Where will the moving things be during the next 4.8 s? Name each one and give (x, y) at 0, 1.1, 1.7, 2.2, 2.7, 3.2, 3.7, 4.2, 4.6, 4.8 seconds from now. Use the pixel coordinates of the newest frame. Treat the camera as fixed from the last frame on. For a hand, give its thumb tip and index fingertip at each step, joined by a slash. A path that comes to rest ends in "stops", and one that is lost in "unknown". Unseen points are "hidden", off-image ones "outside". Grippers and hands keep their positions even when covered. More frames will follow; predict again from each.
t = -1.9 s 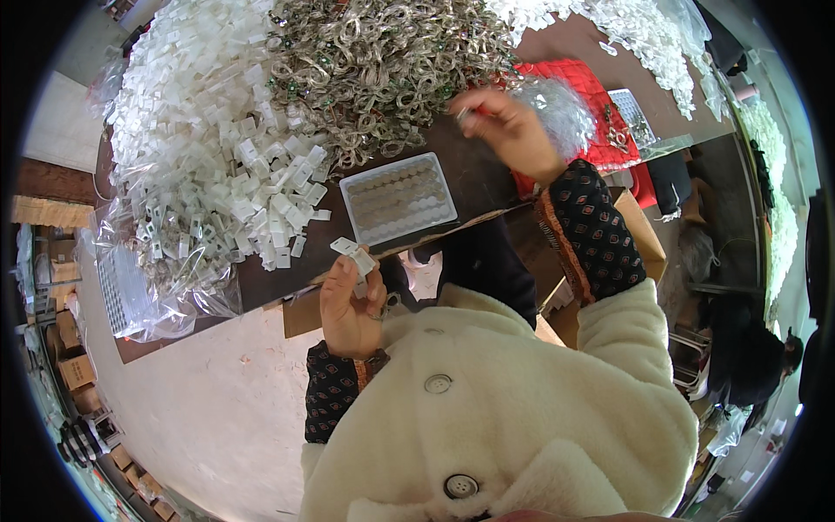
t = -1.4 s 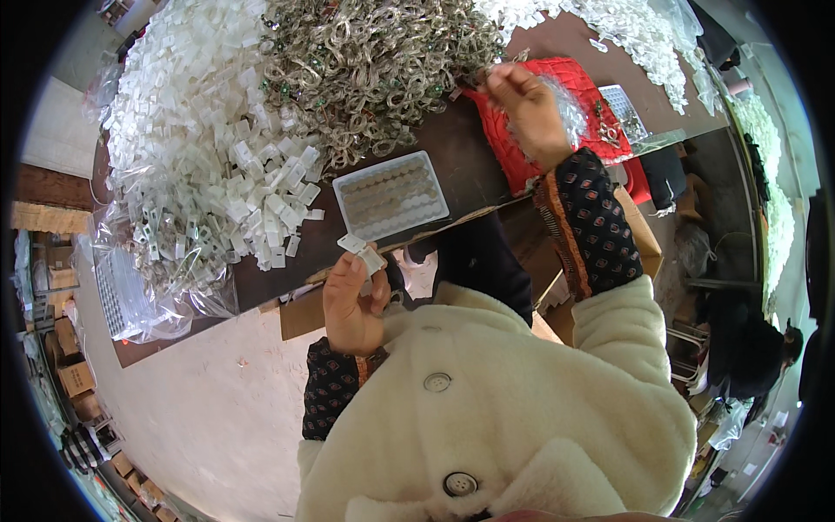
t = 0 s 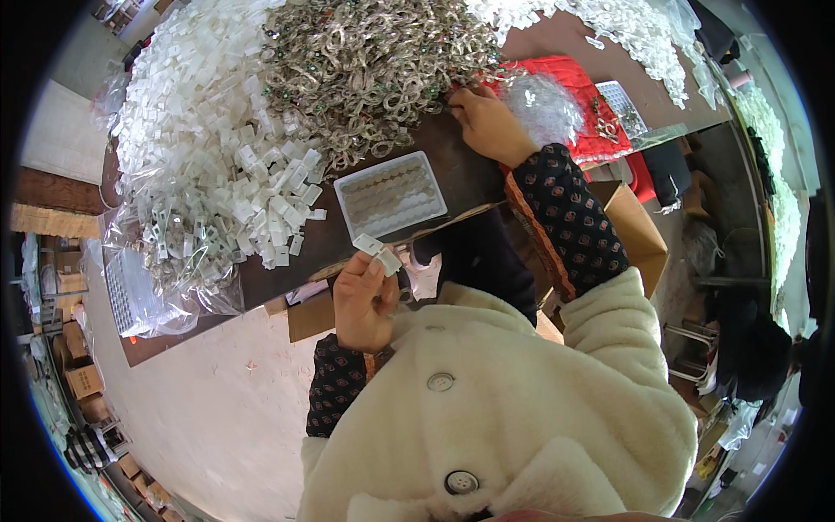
white plastic battery case: (377, 253) (367, 279) (350, 279) (351, 275) (350, 260) (346, 250) (354, 244) (363, 244) (359, 248) (354, 246)
coiled wire LED string: (450, 94) (386, 279) (374, 284) (397, 301) (377, 295) (388, 286) (392, 282) (397, 292) (379, 293) (380, 291)
left hand: (372, 260)/(391, 253) (387, 295)/(369, 269) (372, 292)/(345, 287) (360, 292)/(345, 281) (354, 284)/(350, 272) (342, 265)/(348, 256) (352, 265)/(352, 253) (363, 268)/(359, 257) (361, 264)/(361, 261) (351, 260)/(350, 258)
right hand: (456, 107)/(455, 100) (402, 280)/(393, 271) (399, 297)/(380, 282) (389, 288)/(391, 277) (388, 290)/(368, 272) (395, 208)/(384, 199) (381, 253)/(370, 245) (382, 262)/(364, 255) (415, 213)/(396, 199) (389, 228)/(385, 220)

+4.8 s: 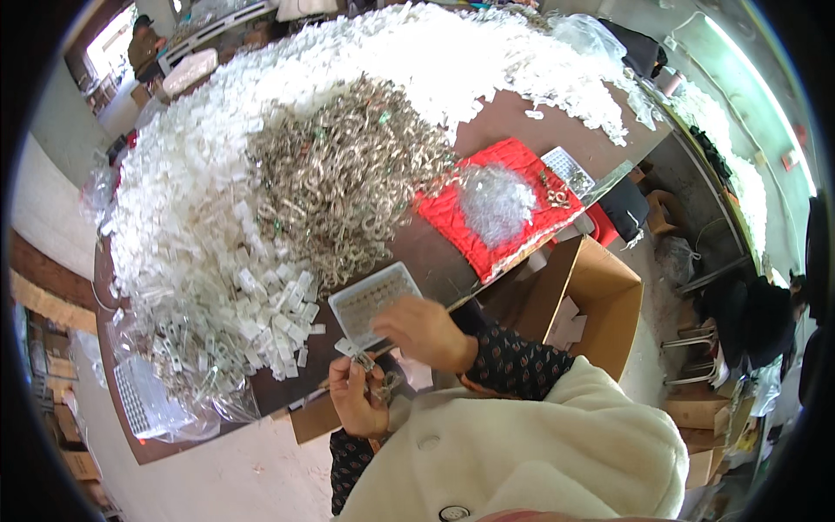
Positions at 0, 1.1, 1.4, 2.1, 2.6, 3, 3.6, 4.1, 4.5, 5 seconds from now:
white plastic battery case: (354, 352) (381, 366) (379, 373) (380, 376) (388, 369) (365, 372) (391, 381) (394, 396) (376, 402) (318, 393)
coiled wire LED string: (384, 388) (401, 410) (398, 410) (405, 407) (413, 398) (394, 400) (409, 407) (405, 423) (391, 423) (346, 414)
left hand: (354, 364)/(352, 362) (369, 380)/(376, 375) (359, 380)/(371, 371) (358, 378)/(384, 362) (365, 370)/(389, 364) (349, 375)/(365, 373) (371, 385)/(381, 374) (388, 403)/(382, 390) (369, 403)/(365, 393) (304, 395)/(315, 381)
right hand: (383, 333)/(378, 327) (377, 350)/(370, 346) (387, 376)/(380, 365) (395, 382)/(388, 380) (431, 368)/(416, 356) (484, 311)/(480, 304) (451, 356)/(453, 352) (411, 394)/(410, 390) (394, 394)/(388, 392) (313, 339)/(309, 319)

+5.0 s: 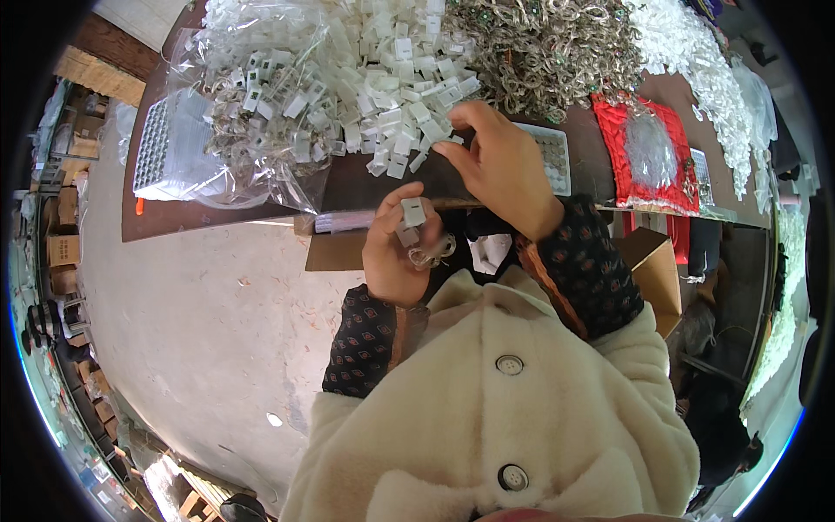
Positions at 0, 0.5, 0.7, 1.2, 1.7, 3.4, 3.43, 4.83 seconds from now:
white plastic battery case: (412, 211) (415, 204) (421, 204) (460, 239) (464, 237) (477, 217) (477, 218) hidden
coiled wire LED string: (432, 252) (436, 234) (436, 246) (477, 264) (481, 262) hidden hidden hidden
white plastic battery case: (451, 140) (434, 113) (427, 178) (463, 202) (468, 200) (491, 199) (491, 200) (463, 186)
coiled wire LED string: hidden hidden hidden (628, 102) (628, 103) (521, 230) (520, 230) (502, 234)
left hand: (396, 206)/(415, 197) (396, 175)/(420, 170) (396, 170)/(441, 181) (450, 209)/(471, 199) (454, 206)/(476, 198) (504, 218)/(488, 191) (505, 220)/(488, 193) (469, 214)/(450, 205)
right hand: (447, 149)/(457, 124) (439, 117)/(435, 104) (447, 156)/(436, 153) (623, 110)/(625, 98) (634, 112)/(638, 106) (537, 213)/(539, 186) (535, 215)/(537, 190) (507, 231)/(516, 192)

